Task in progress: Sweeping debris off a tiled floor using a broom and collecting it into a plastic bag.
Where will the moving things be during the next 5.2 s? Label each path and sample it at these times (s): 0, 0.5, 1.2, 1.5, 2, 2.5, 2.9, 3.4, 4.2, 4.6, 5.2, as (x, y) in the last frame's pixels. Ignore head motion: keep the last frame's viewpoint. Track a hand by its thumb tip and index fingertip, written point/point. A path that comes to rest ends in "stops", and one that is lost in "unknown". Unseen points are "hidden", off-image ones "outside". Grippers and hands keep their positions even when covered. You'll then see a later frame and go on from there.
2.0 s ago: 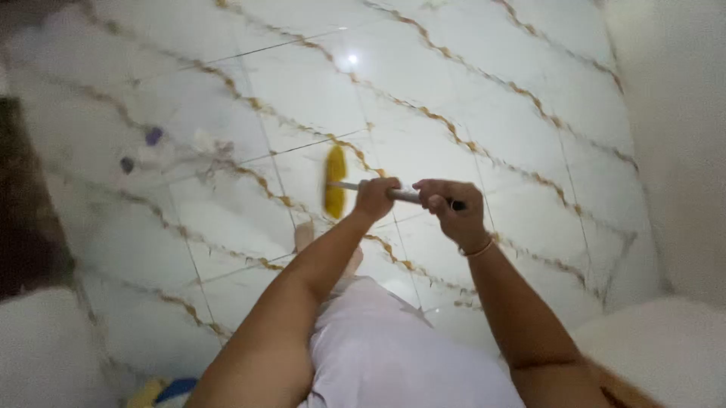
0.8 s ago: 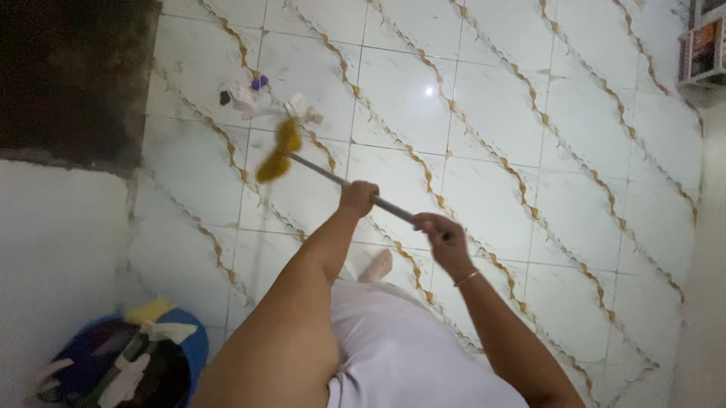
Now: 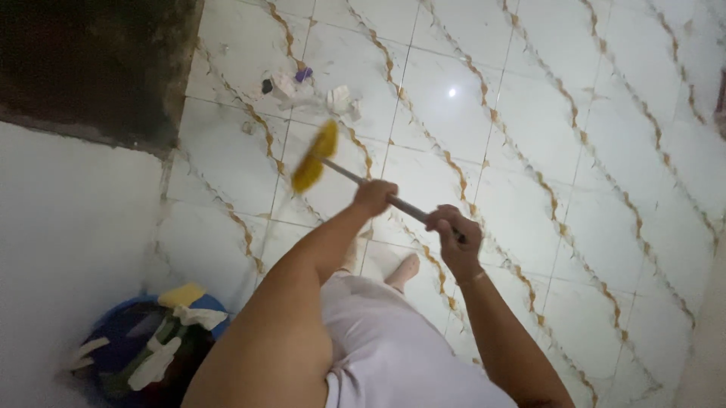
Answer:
yellow broom with metal handle: (352, 177) (444, 199) (398, 166) (477, 157) (409, 109) (546, 108) (478, 88) (601, 81) outside outside outside
pile of paper and wrapper scraps: (306, 93) (306, 93) (306, 93) (306, 93) (333, 41) (295, 70) (295, 70) (295, 70) (295, 70) outside (243, 86)
left hand: (391, 196)/(392, 198) (497, 217)/(501, 220) (450, 187)/(450, 190) (499, 193)/(496, 186) (453, 137)/(450, 134) (565, 135)/(570, 133) (508, 112)/(508, 113) (617, 116)/(621, 115) (631, 0)/(636, 1) (460, 24)/(462, 22) outside
right hand: (438, 216)/(432, 224) (548, 213)/(542, 228) (581, 196)/(557, 212) (487, 182)/(502, 189) (563, 125)/(544, 137) (659, 90)/(664, 104) (642, 89)/(628, 102) (674, 68)/(678, 57) outside outside outside

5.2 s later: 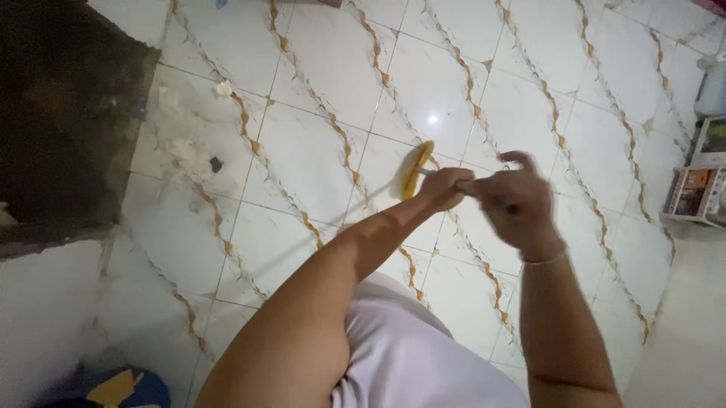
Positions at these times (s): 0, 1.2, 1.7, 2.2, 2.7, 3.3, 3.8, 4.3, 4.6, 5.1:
yellow broom with metal handle: (427, 172) (361, 119) (467, 39) (353, 41) outside outside outside outside outside outside
pile of paper and wrapper scraps: (195, 156) (195, 156) (195, 156) (195, 156) (195, 156) outside (188, 140) stops
left hand: (468, 187)/(469, 188) (404, 138)/(404, 138) (516, 48)/(522, 42) (394, 61)/(392, 65) outside outside outside outside outside outside
right hand: (487, 188)/(474, 191) (480, 123)/(475, 117) outside (460, 15)/(451, 18) outside outside outside outside outside outside

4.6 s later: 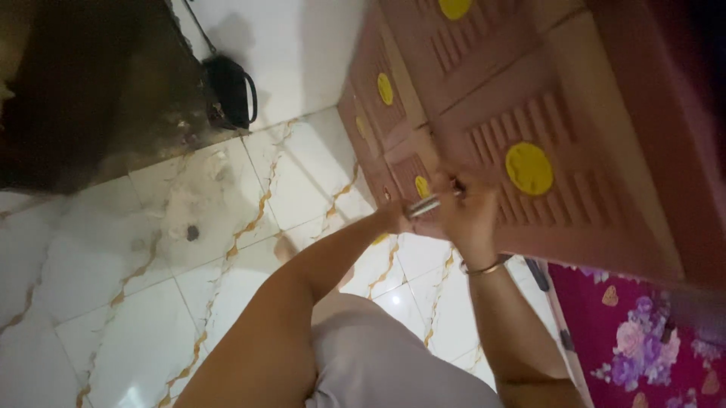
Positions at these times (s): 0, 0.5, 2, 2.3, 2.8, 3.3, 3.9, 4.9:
yellow broom with metal handle: (415, 210) (315, 96) (222, 127) (196, 131) (179, 162) (155, 279) (105, 205) (161, 286)
pile of paper and wrapper scraps: (191, 202) (191, 202) (191, 202) (191, 202) (191, 202) (191, 202) (16, 178) (180, 71)
left hand: (424, 223)/(425, 217) (358, 119)/(357, 112) (291, 140)/(292, 136) (287, 139)/(287, 137) (255, 163)/(257, 158) (208, 226)/(205, 221) (186, 164)/(184, 153) (216, 227)/(218, 221)
right hand: (441, 181)/(437, 172) (358, 97)/(353, 98) (262, 110)/(251, 107) (233, 68)/(223, 66) (244, 164)/(239, 160) (146, 187)/(148, 191) (121, 209)/(81, 211) (123, 195)/(114, 204)

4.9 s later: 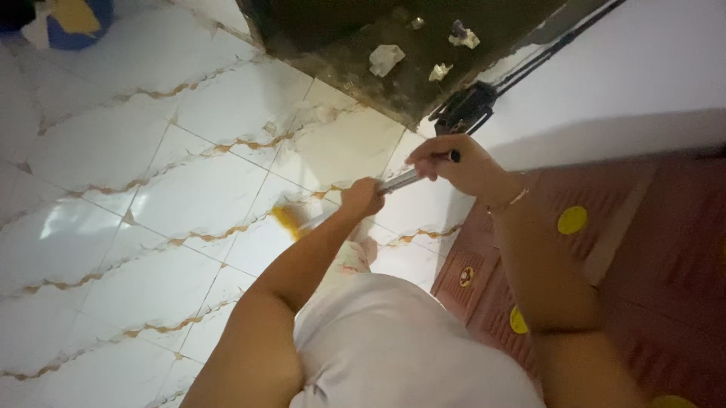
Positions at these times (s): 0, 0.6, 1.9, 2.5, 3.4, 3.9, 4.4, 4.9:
yellow broom with metal handle: (335, 211) (413, 175) (361, 92) (250, 87) (217, 42) (202, 41) (253, 51) (224, 128)
left hand: (380, 197)/(383, 193) (454, 156)/(465, 143) (425, 119)/(427, 107) (314, 108)/(317, 103) (289, 82)/(292, 71) (288, 70)/(289, 64) (323, 79)/(327, 72) (287, 142)/(287, 136)
right hand: (426, 161)/(413, 160) (501, 137)/(490, 121) (402, 133)/(383, 108) (304, 74)/(293, 74) (270, 42)/(260, 34) outside (268, 48)/(255, 44) (317, 105)/(313, 105)

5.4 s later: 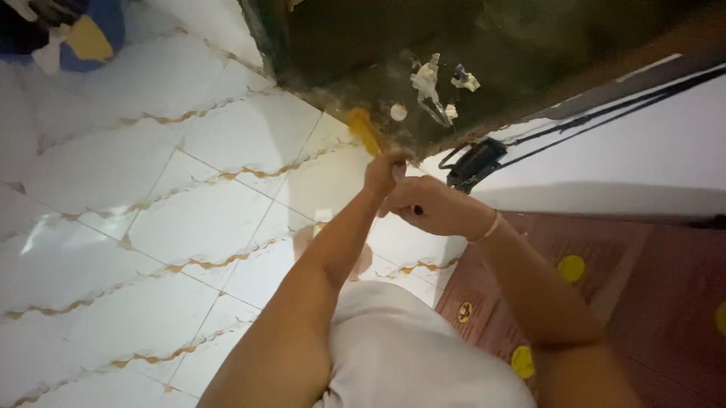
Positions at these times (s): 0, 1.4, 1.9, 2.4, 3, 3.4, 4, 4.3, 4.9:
yellow broom with metal handle: (378, 153) (424, 137) (417, 57) outside outside outside outside outside outside
pile of paper and wrapper scraps: (433, 87) (433, 87) (433, 87) (433, 87) (433, 87) outside outside outside outside
left hand: (399, 163)/(411, 154) (449, 144)/(459, 136) (448, 97)/(459, 91) (433, 32)/(446, 23) (408, 3)/outside (417, 13)/(427, 17) (463, 3)/(467, 1) outside outside
right hand: (396, 212)/(385, 210) (464, 144)/(459, 138) (497, 6)/(497, 2) outside outside outside outside outside outside

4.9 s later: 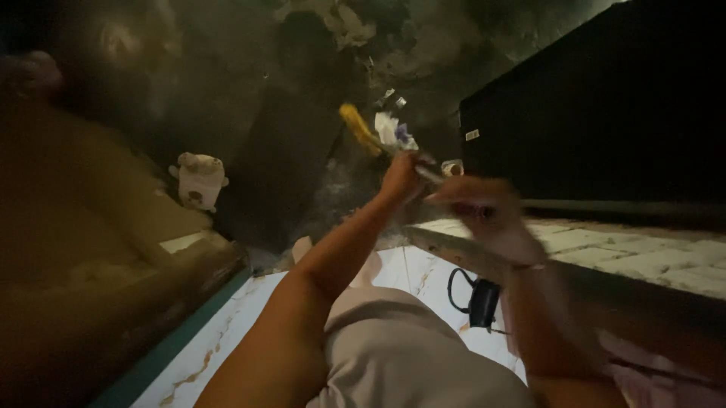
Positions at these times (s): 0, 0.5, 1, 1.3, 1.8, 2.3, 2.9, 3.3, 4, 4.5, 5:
yellow broom with metal handle: (389, 151) (369, 128) (371, 155) (392, 173) (400, 205) (448, 221) (450, 205) (461, 233) (444, 213) (405, 223) (391, 219)
pile of paper and wrapper scraps: (392, 128) (398, 118) (413, 129) stops
left hand: (425, 178)/(430, 162) (404, 155)/(406, 146) (405, 165)/(413, 153) (430, 168)/(428, 151) (431, 186)/(438, 172) (474, 211)/(481, 205) (475, 210)/(470, 195) (467, 207)/(462, 197) (473, 190)/(466, 172) (438, 205)/(438, 193) (423, 210)/(418, 193)
right hand: (450, 210)/(437, 203) (387, 182)/(373, 171) (382, 195)/(375, 186) (492, 212)/(488, 190) (512, 223)/(509, 210) (520, 233)/(507, 226) (488, 230)/(476, 225) (507, 218)/(499, 214) (579, 233)/(586, 225) (517, 229)/(516, 219) (483, 226)/(480, 212)

